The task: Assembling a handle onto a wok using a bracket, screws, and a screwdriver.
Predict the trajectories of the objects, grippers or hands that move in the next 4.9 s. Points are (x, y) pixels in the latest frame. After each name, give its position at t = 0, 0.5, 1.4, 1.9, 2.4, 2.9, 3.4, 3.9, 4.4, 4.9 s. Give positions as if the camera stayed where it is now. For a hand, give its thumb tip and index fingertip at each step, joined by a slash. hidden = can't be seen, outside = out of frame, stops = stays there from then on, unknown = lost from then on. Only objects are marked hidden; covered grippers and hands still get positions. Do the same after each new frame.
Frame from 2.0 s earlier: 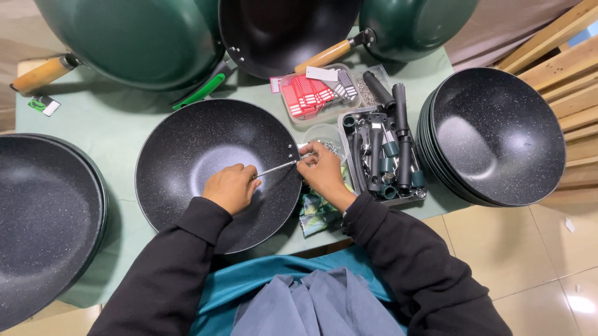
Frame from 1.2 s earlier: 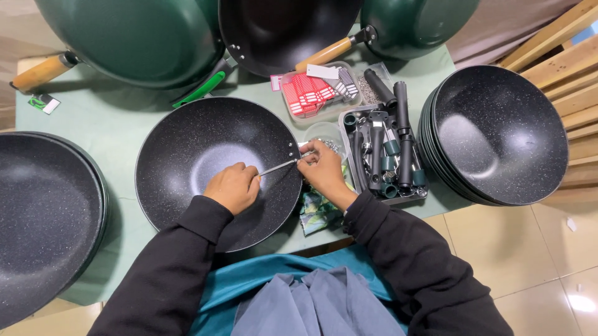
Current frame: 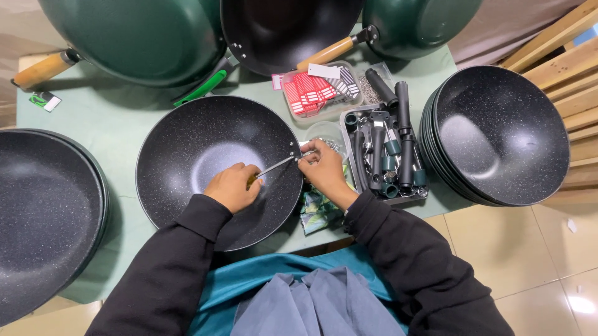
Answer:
yellow-handled screwdriver: (260, 175) (258, 169) (384, 158) (405, 154) (398, 160) (398, 151) stops
silver metal handle bracket: (306, 150) (306, 149) (316, 140) (316, 140) (316, 140) (316, 140) (316, 144) (317, 149) stops
left hand: (259, 181)/(257, 174) (250, 175)/(249, 172) (378, 148)/(368, 138) (393, 152)/(388, 146) (396, 167)/(389, 156) (320, 166)/(322, 153) (312, 184)/(312, 152) (308, 185)/(314, 157) stops
right hand: (302, 162)/(303, 151) (306, 160)/(304, 150) (370, 126)/(368, 123) (390, 137)/(390, 135) (383, 142)/(387, 131) (361, 125)/(357, 116) (330, 153)/(325, 138) (328, 154)/(323, 139) (323, 155)/(322, 140) (320, 157)/(318, 141)

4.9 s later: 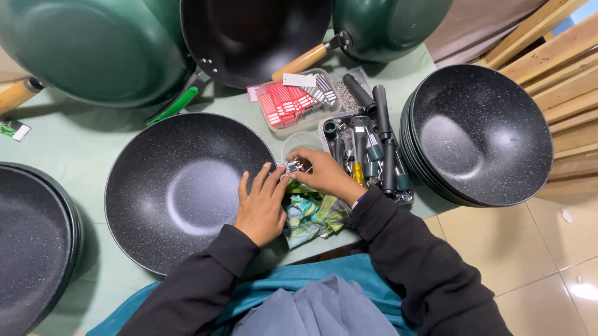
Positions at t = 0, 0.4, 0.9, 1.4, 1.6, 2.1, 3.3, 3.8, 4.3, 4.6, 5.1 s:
black wok handle: (359, 92) (359, 92) (359, 92) (359, 92) (359, 92) (359, 92) (361, 91) (365, 95) (344, 99) (298, 132) (313, 138)
left hand: (277, 206)/(287, 176) (276, 206)/(287, 174) (277, 203)/(286, 172) (277, 199)/(282, 173) (276, 197)/(285, 168) (278, 197)/(288, 169) (366, 93)/(370, 105) (368, 89)/(372, 101) (337, 97)/(345, 102) (308, 140)/(296, 136) (277, 189)/(276, 175)
right hand: (291, 175)/(288, 158) (298, 174)/(295, 157) (300, 172)/(298, 157) (293, 176)/(294, 160) (296, 176)/(295, 160) (302, 175)/(300, 160) (365, 111)/(376, 97) (369, 105)/(376, 96) (356, 118)/(364, 105) (314, 167)/(312, 133) (313, 162)/(309, 142)

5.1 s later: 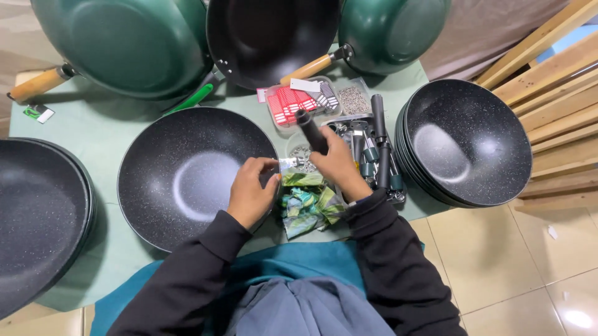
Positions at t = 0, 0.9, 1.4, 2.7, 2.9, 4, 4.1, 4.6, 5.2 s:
black speckled wok: (199, 180) (188, 186) (187, 187) (186, 186) (187, 186) (182, 182) stops
black wok handle: (314, 135) (294, 149) (305, 151) (326, 143) (323, 139) (300, 162) (300, 163) (302, 150) (289, 160)
left hand: (277, 178)/(277, 165) (286, 180)/(283, 159) (288, 174)/(284, 164) (284, 175)/(288, 161) (285, 176)/(288, 160) (301, 171)/(300, 152) (302, 172)/(300, 154) (299, 173)/(291, 158) (278, 166)/(282, 154)
right hand: (312, 156)/(310, 137) (284, 171)/(287, 158) (285, 158)/(288, 146) (300, 146)/(313, 140) (305, 141)/(316, 129) (309, 141)/(290, 142) (309, 142)/(292, 141) (290, 154)/(298, 133) (269, 165)/(276, 145)

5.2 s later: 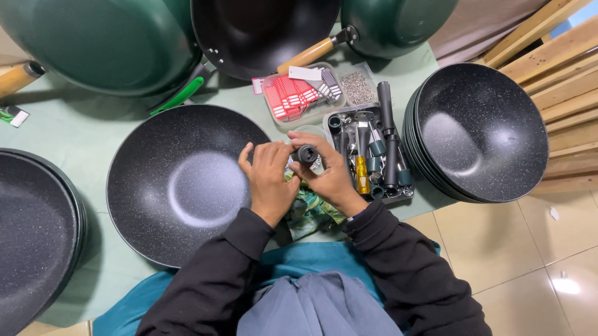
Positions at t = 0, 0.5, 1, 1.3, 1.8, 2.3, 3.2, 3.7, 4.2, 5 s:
black wok handle: (306, 159) (329, 143) (332, 148) (332, 150) (332, 155) (332, 157) (334, 149) (334, 152) (334, 156) (328, 158)
left hand: (291, 163)/(297, 150) (303, 175)/(298, 146) (296, 170)/(295, 157) (296, 169)/(295, 155) (295, 169)/(295, 156) (296, 169)/(295, 156) (295, 170)/(299, 159) (296, 169)/(298, 164) (298, 169)/(299, 157) (299, 169)/(297, 157)
right hand: (284, 164)/(291, 142) (316, 154)/(318, 129) (327, 155)/(320, 138) (330, 162)/(322, 145) (331, 165)/(324, 150) (327, 168)/(321, 153) (327, 157)/(328, 141) (327, 162)/(326, 145) (331, 166)/(324, 152) (322, 168)/(316, 153)

